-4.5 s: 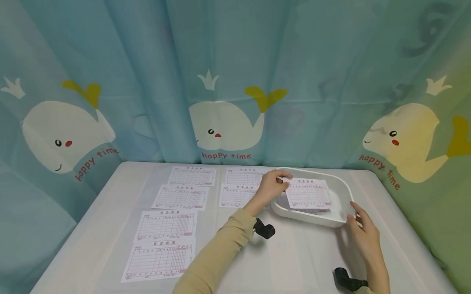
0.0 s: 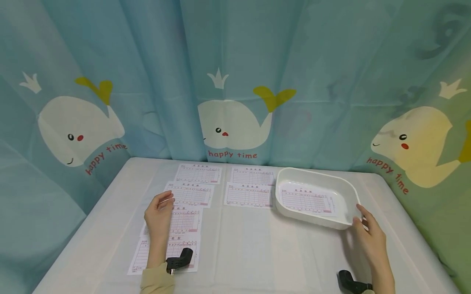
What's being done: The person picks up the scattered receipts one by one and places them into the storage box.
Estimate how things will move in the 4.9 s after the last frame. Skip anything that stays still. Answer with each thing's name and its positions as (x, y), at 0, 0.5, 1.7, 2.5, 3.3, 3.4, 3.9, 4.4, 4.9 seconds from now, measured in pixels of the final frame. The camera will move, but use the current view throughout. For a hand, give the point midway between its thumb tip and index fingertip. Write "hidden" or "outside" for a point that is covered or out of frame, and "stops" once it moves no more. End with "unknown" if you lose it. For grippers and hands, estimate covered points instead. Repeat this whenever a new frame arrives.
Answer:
pink-printed paper receipt: (175, 220) (175, 220) (173, 220) (177, 219) (182, 213) (184, 213) (191, 210) (192, 204) (202, 198)
left hand: (170, 196) (151, 203) (151, 211) (153, 210) (157, 203) (158, 202) (168, 199) (168, 193) (177, 189)

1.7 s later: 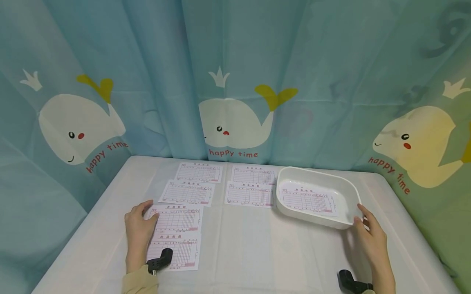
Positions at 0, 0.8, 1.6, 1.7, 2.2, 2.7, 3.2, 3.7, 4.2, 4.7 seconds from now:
pink-printed paper receipt: (174, 219) (177, 218) (183, 212) (184, 212) (192, 208) (193, 203) (202, 198) (223, 199) (247, 202) (270, 200)
left hand: (152, 209) (153, 208) (157, 202) (159, 200) (169, 197) (168, 192) (177, 188) (198, 189) (222, 190) (244, 187)

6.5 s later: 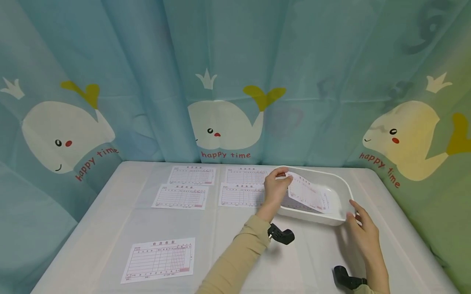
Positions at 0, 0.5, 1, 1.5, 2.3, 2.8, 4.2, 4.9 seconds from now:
left hand: (291, 174) (295, 177) (296, 177) (295, 179) (272, 197) (252, 209) (176, 237) (150, 244)

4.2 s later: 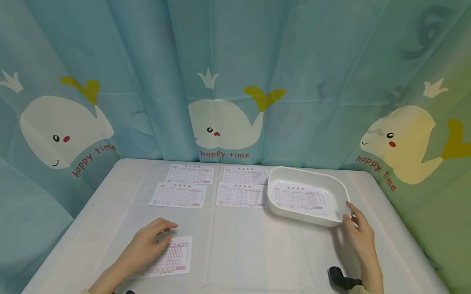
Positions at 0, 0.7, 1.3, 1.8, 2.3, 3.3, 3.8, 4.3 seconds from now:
pink-printed paper receipt: (160, 259) (160, 259) (156, 257) (157, 254) (159, 253) (188, 242) (201, 236) (213, 229)
left hand: (174, 235) (147, 242) (143, 249) (143, 249) (147, 245) (171, 232) (184, 228) (195, 221)

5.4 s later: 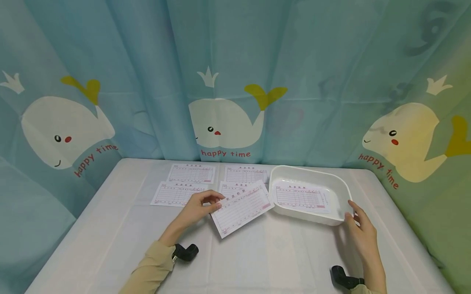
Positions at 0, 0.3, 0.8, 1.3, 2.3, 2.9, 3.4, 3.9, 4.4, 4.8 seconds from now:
pink-printed paper receipt: (241, 208) (247, 203) (261, 196) (278, 189) (302, 185) (304, 190) (304, 196) (302, 199) stops
left hand: (223, 203) (230, 198) (243, 190) (261, 181) (290, 172) (299, 173) (298, 177) (296, 175) (284, 175) (271, 178)

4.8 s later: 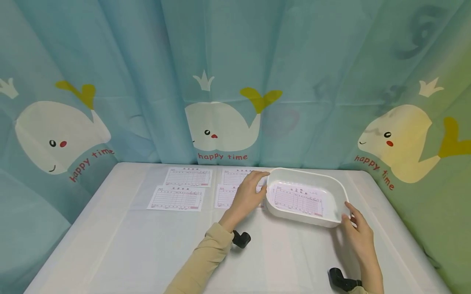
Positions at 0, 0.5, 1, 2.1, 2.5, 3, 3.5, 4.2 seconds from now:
pink-printed paper receipt: (230, 196) (230, 196) (230, 196) (230, 196) (230, 196) (239, 195) (240, 197) (237, 198)
left hand: (268, 180) (251, 180) (234, 179) (222, 185) (223, 187) (224, 190) (223, 189) (219, 188)

